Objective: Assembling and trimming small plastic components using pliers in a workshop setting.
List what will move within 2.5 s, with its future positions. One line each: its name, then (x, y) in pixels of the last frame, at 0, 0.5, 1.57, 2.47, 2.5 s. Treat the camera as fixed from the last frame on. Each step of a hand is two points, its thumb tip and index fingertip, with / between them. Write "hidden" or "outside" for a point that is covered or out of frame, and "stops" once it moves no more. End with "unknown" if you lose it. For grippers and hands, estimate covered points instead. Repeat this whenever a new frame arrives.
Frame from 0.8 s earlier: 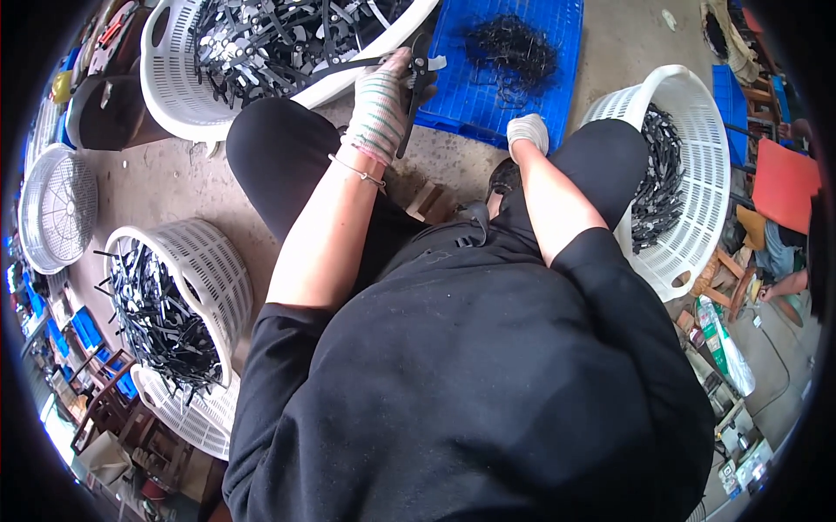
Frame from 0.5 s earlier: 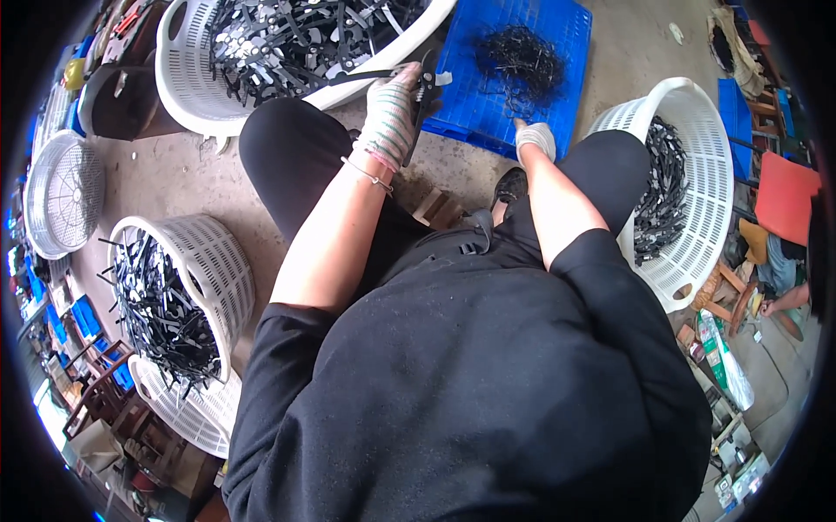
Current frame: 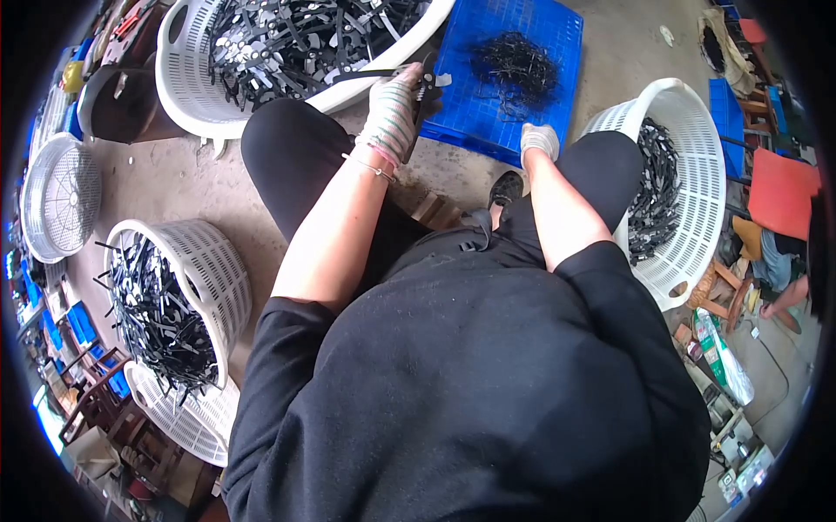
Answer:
bunch of black plastic strips: (423, 86) (430, 87) (454, 89) (450, 117) (448, 106)
left hand: (419, 65)/(425, 67) (424, 62)/(435, 70) (416, 64)/(448, 71) (431, 76)/(450, 88) (425, 72)/(446, 86)
right hand: (527, 127)/(536, 134) (521, 91)/(516, 77) (484, 83)/(481, 84) (473, 100)/(463, 88) (482, 93)/(473, 80)

